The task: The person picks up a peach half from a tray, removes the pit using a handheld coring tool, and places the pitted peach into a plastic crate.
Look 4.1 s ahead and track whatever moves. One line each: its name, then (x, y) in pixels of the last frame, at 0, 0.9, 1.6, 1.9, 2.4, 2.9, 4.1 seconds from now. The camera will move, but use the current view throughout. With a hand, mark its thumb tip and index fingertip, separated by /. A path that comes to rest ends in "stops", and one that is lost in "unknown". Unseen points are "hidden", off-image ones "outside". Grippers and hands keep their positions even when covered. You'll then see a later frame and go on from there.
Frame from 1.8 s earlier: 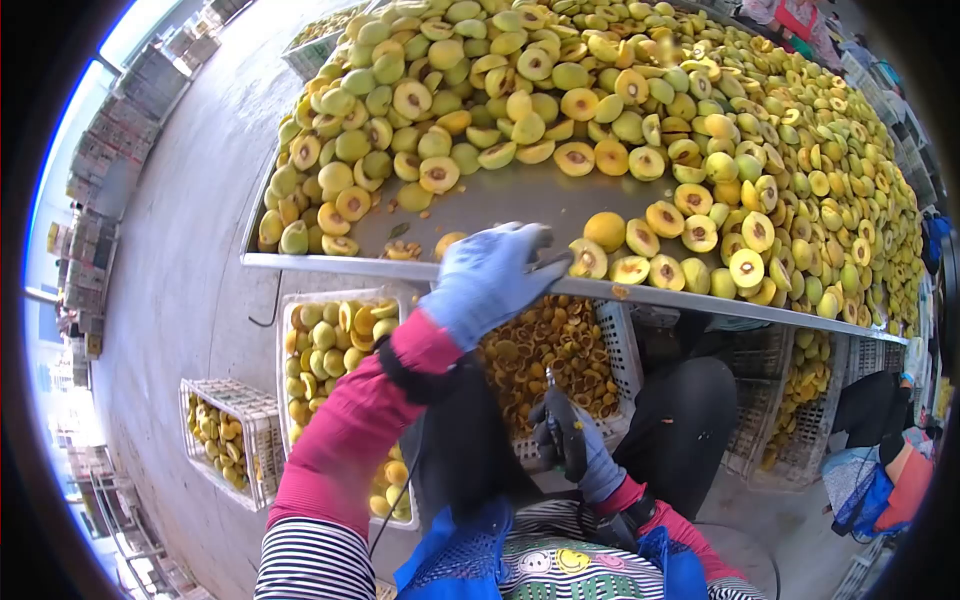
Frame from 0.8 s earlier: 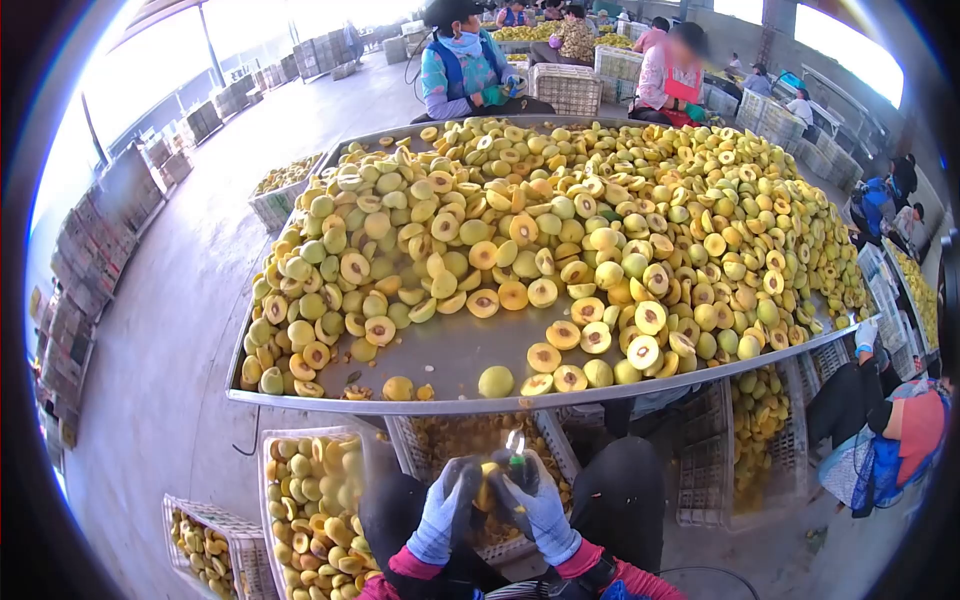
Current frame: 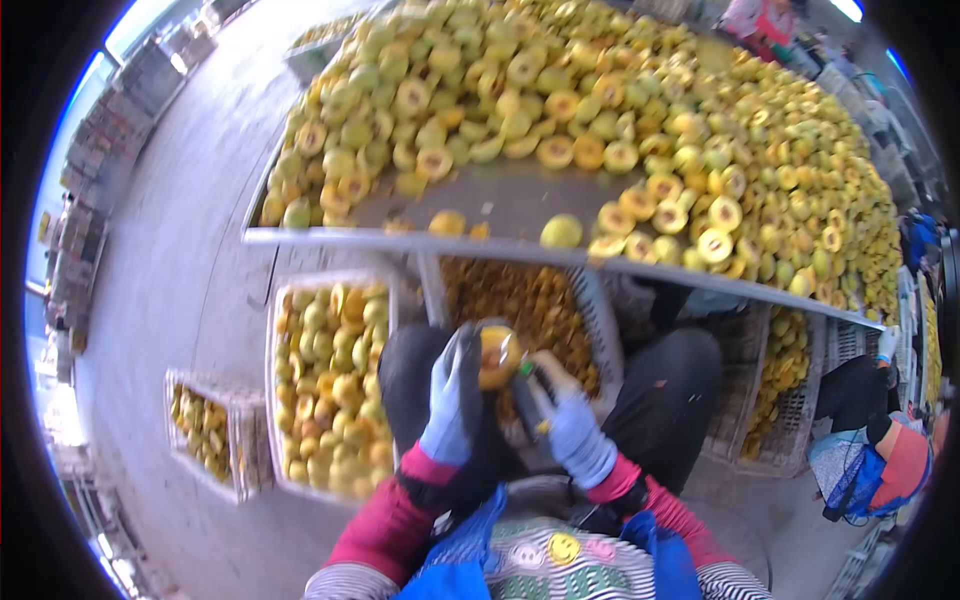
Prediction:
green-handled metal coring tool: (528, 372) (518, 406) (564, 402) (513, 404) hidden hidden hidden
orange-yellow peach half: (497, 355) (508, 380) (388, 431) (292, 428) hidden hidden hidden
left hand: (470, 337)/(493, 331) (495, 367)/(497, 348) (363, 422)/(372, 411) (289, 419)/(285, 424) (307, 400)/(280, 391) (320, 382)/(289, 367) (367, 420)/(341, 399)
right hand: (528, 381)/(528, 369) (519, 420)/(511, 419) (565, 403)/(555, 388) (526, 377)/(499, 394) (501, 375)/(484, 389) (495, 374)/(480, 388) (525, 383)/(517, 403)

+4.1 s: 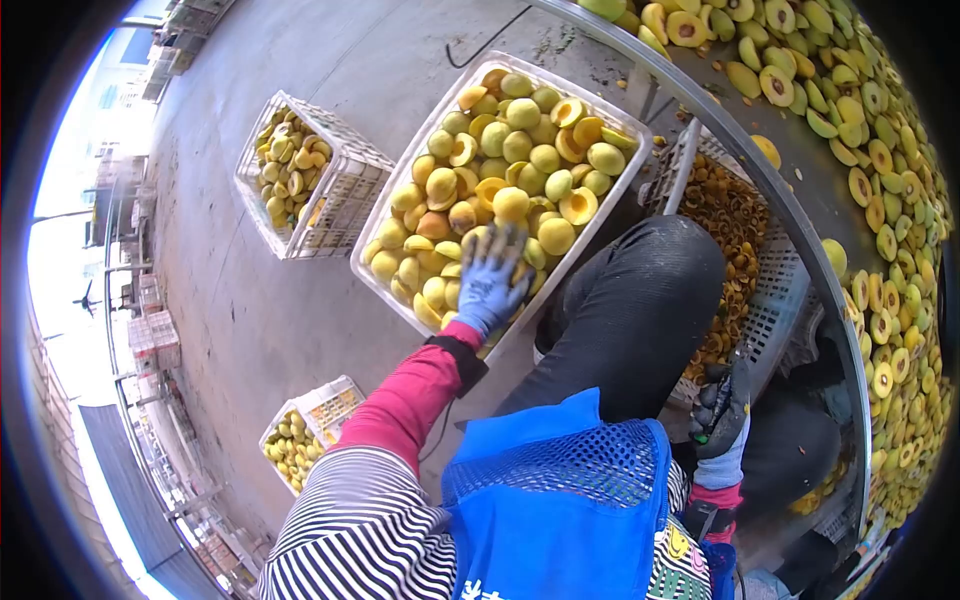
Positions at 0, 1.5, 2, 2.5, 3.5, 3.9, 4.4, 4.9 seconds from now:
green-handled metal coring tool: hidden (757, 382) (787, 378) (813, 382) (839, 395) (817, 404) (806, 425) (763, 417)
greenish-yellow peach half: (833, 258) (833, 258) (831, 299) (823, 356) (793, 387) (796, 364) (779, 370) (779, 384)
left hand: (528, 265)/(517, 223) (563, 248)/(551, 196) (855, 296)/(846, 252) (854, 345)/(844, 327) (831, 392)/(827, 367) (817, 373)/(821, 352) (803, 376)/(798, 354) (800, 385)/(800, 370)
right hand: (740, 366)/(715, 375) (771, 371)/(738, 374) (800, 377)/(770, 370) (809, 395)/(811, 370) (824, 399)/(834, 389) (797, 406)/(818, 394) (787, 428)/(796, 412) (745, 434)/(766, 399)

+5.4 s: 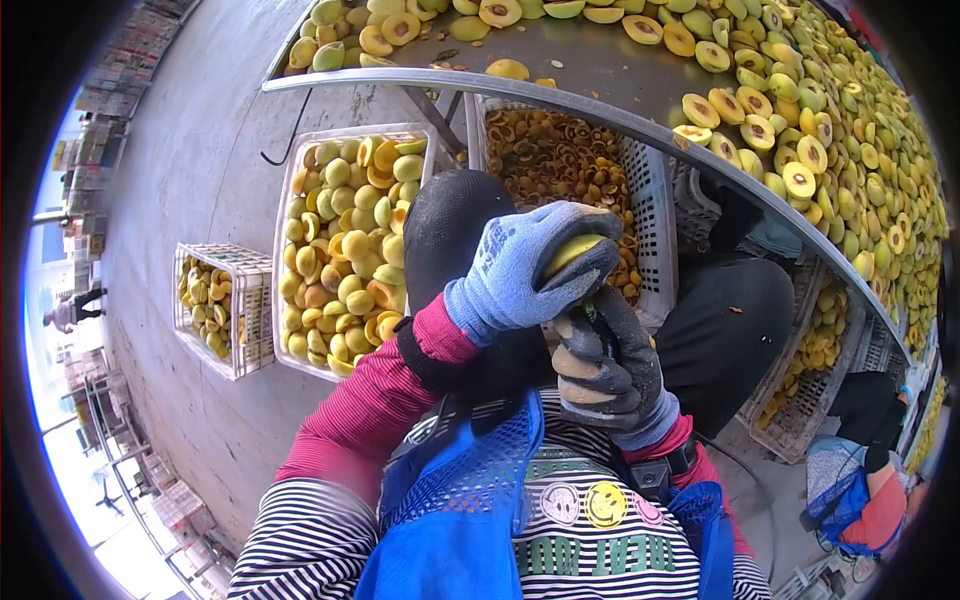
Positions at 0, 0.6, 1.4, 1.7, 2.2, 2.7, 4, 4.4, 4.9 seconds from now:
green-handled metal coring tool: (591, 312) (634, 290) (540, 295) (543, 293) (557, 294) (570, 296) (562, 277) (565, 265) (616, 241)
greenish-yellow peach half: (573, 256) (538, 260) hidden hidden hidden hidden hidden hidden hidden
orange-yellow peach half: (507, 70) (507, 70) (507, 70) (507, 70) (507, 70) (507, 70) (507, 70) (507, 70) (547, 100)
left hand: (601, 247)/(604, 220) (514, 221)/(552, 236) (393, 322)/(375, 292) (347, 267)/(328, 248) (382, 279)/(362, 251) (389, 316)/(373, 288) (369, 243)/(345, 227) (368, 235)/(361, 224) (540, 75)/(501, 56)
right hand: (609, 287)/(574, 330) (653, 284)/(629, 329) (568, 273)/(525, 295) (555, 264)/(539, 286) (549, 244)/(542, 267) (574, 260)/(558, 282) (562, 248)/(547, 276) (569, 241)/(549, 267) (620, 229)/(593, 249)

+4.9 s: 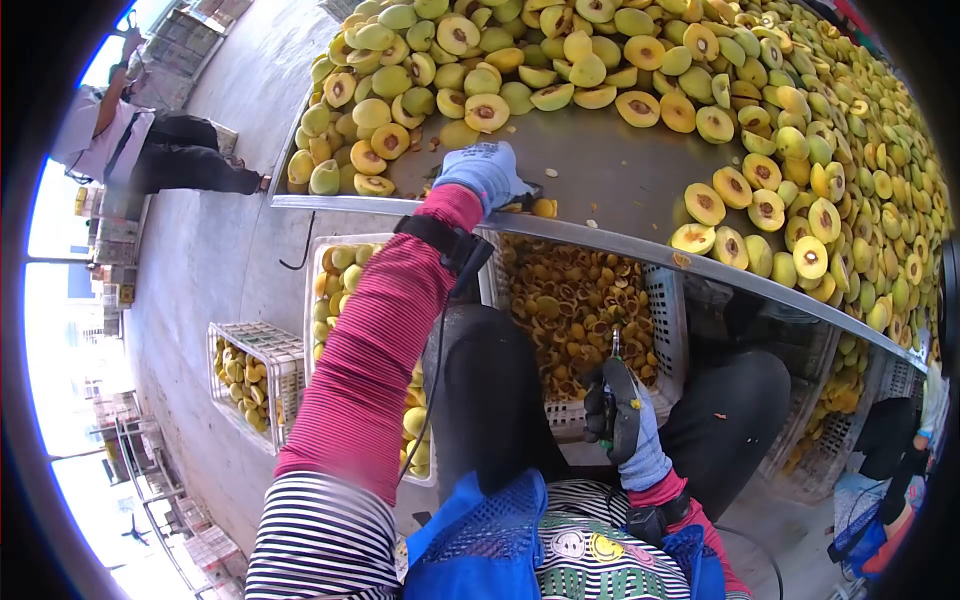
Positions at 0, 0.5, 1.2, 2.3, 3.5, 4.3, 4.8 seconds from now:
green-handled metal coring tool: (612, 375) (600, 361) (587, 434) (554, 399) (644, 308) (543, 436) (656, 353)
orange-yellow peach half: (535, 245) (595, 332) (587, 390) hidden hidden hidden hidden
yellow peach half: hidden hidden hidden hidden (592, 318) (552, 389) (425, 428)
left hand: (533, 194)/(493, 170) (575, 304)/(605, 289) (581, 383)/(582, 352) (403, 345)/(378, 323) (600, 314)/(600, 286) (541, 380)/(542, 359) (409, 418)/(423, 405)
right hand: (615, 367)/(591, 381) (592, 385)/(597, 361) (601, 424)/(598, 475) (570, 392)/(536, 411) (620, 330)/(615, 317) (565, 420)/(517, 463) (678, 354)/(651, 368)

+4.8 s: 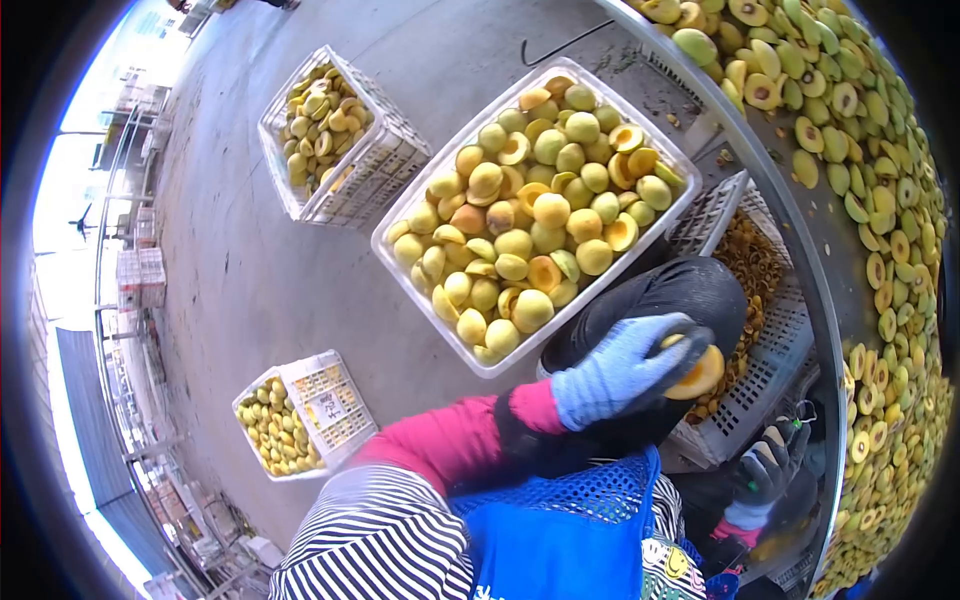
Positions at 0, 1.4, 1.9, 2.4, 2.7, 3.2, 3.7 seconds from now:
green-handled metal coring tool: (795, 426) (871, 318) (829, 284) (829, 284) (829, 284) (829, 284) hidden
left hand: (695, 350)/(695, 341) (581, 154)/(565, 114) (512, 302)/(494, 280) (451, 586)/(450, 571) outside/(420, 591) (251, 488)/(261, 484) (399, 347)/(406, 345)
right hand: (799, 437)/(790, 434) (866, 311)/(866, 310) (848, 393)/(848, 387) (837, 533)/(834, 522) (808, 539)/(800, 541) outside (683, 195)/(675, 174)

